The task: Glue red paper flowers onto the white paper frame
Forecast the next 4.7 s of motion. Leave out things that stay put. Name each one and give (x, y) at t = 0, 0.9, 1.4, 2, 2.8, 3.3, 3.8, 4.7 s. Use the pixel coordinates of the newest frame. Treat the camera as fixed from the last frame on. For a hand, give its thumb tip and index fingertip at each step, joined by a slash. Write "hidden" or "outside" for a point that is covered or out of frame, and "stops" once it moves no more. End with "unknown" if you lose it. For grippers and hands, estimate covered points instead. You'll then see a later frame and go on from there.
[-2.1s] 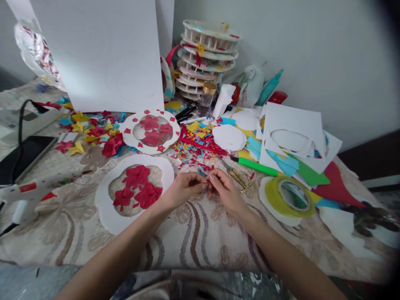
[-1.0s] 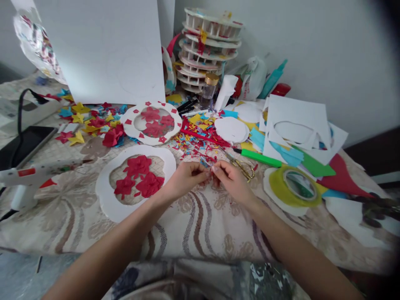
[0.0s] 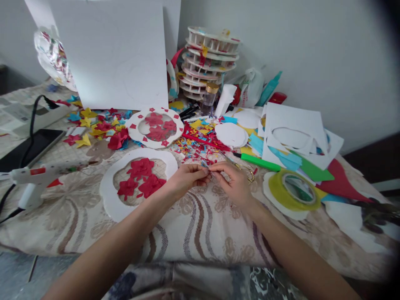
left hand: (213, 172)/(209, 174) (212, 171)/(210, 174) (212, 174)/(210, 175) (214, 176)/(213, 175) (215, 175)/(212, 177) (213, 176)/(212, 178) (211, 177)/(211, 179) (215, 180)/(211, 182)
right hand: (216, 173)/(209, 171) (217, 174)/(209, 174) (218, 175)/(210, 175) (214, 171)/(214, 172) (216, 168)/(213, 171) (212, 171)/(212, 172) (214, 173)/(214, 177) (212, 174)/(216, 183)

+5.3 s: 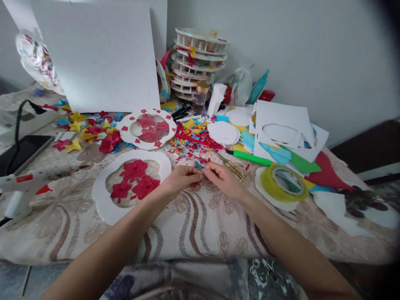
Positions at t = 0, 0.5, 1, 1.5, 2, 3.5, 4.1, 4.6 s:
small blue paper piece: (202, 171) (199, 164) (198, 162) (197, 161) (197, 159) (197, 163) stops
gold-handled scissors: (230, 166) (228, 163) (232, 159) (222, 158) (209, 173) (209, 175) (212, 176) (214, 170)
left hand: (208, 176)/(205, 179) (203, 166)/(199, 170) (200, 162)/(198, 167) (199, 161)/(197, 164) (199, 161)/(198, 164) (199, 163)/(198, 167) (198, 165)/(198, 168) (199, 166)/(198, 168)
right hand: (204, 171)/(208, 180) (233, 172)/(232, 166) (236, 171)/(236, 161) (218, 160)/(224, 167) (207, 178)/(214, 188) (206, 181)/(218, 189) (209, 182)/(221, 188) (215, 174)/(214, 185)

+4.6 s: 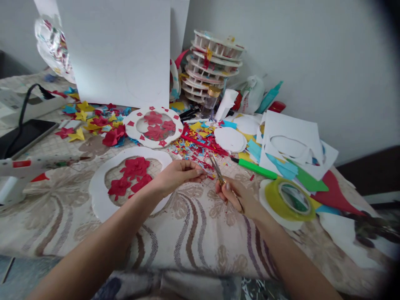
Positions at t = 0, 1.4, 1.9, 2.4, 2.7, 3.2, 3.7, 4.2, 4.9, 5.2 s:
small blue paper piece: (202, 170) (200, 170) (200, 170) (200, 171) (208, 177) stops
gold-handled scissors: (221, 178) (226, 173) (219, 173) (223, 171) (225, 170) (224, 177) (229, 170) (223, 176) (235, 168) (227, 174)
left hand: (206, 171)/(203, 174) (202, 169)/(197, 176) (198, 173)/(197, 175) (201, 174)/(199, 176) (211, 179)/(209, 186) (210, 177)/(210, 181) (210, 177)/(210, 180) (209, 178)/(208, 182) (208, 178)/(210, 180) (208, 180)/(211, 182)
right hand: (221, 182)/(218, 193) (219, 182)/(217, 179) (217, 178)/(218, 181) (215, 176)/(216, 177) (214, 177)/(213, 177) (214, 181)/(209, 177) (214, 178)/(210, 174) (212, 183)/(207, 178) (230, 175)/(218, 179) (218, 183)/(211, 178)

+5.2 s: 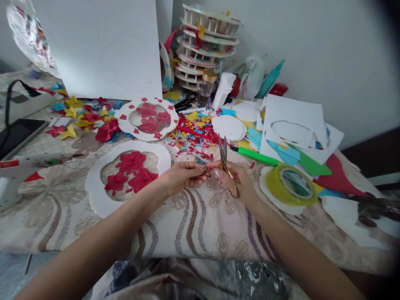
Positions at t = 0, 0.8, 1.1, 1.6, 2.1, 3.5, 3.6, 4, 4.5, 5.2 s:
small blue paper piece: (207, 168) (208, 166) (204, 163) (201, 161) (200, 160) (200, 162) (200, 162) (200, 160) (203, 162) (201, 159)
gold-handled scissors: (224, 163) (231, 158) (226, 161) (222, 179) (224, 179) (224, 181) (224, 181) (231, 169) (229, 165) (225, 181)
left hand: (205, 170)/(209, 172) (206, 167)/(208, 170) (201, 164)/(204, 167) (199, 160)/(201, 159) (198, 160)/(201, 160) (199, 161)/(201, 162) (198, 161)/(200, 162) (200, 158)/(201, 162) (202, 161)/(202, 163) (199, 159)/(197, 161)
right hand: (215, 172)/(208, 168) (223, 165)/(212, 166) (224, 164)/(216, 177) (217, 184)/(228, 196) (217, 186)/(228, 196) (218, 188)/(232, 194) (217, 188)/(233, 193) (226, 172)/(238, 180) (223, 173)/(235, 179) (223, 190)/(229, 197)

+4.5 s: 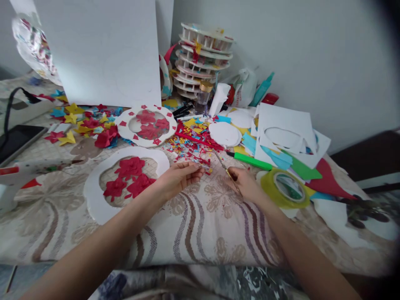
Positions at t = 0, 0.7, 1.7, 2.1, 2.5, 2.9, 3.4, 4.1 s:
gold-handled scissors: (226, 170) (223, 185) stops
right hand: (220, 178)/(232, 183) (220, 194)/(227, 201) (216, 193)/(227, 201) (215, 194)/(228, 200) stops

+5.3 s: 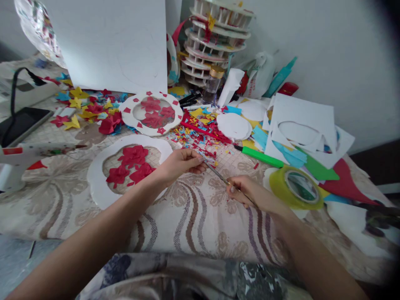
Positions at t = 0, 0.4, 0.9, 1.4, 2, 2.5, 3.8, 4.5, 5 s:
small blue paper piece: (204, 160) (203, 160) (203, 160) (203, 161) (203, 161) (202, 159) (201, 152) (205, 157) (205, 156)
gold-handled scissors: (227, 182) (227, 182) (226, 183) (227, 184) (226, 184) (224, 183) (252, 173) stops
right hand: (223, 190)/(235, 198) (223, 187)/(233, 197) (221, 191)/(235, 199) (220, 191)/(236, 200) (219, 191)/(238, 198) (218, 189)/(235, 198) (205, 157)/(202, 153) (209, 159)/(206, 158) (207, 158)/(208, 162)

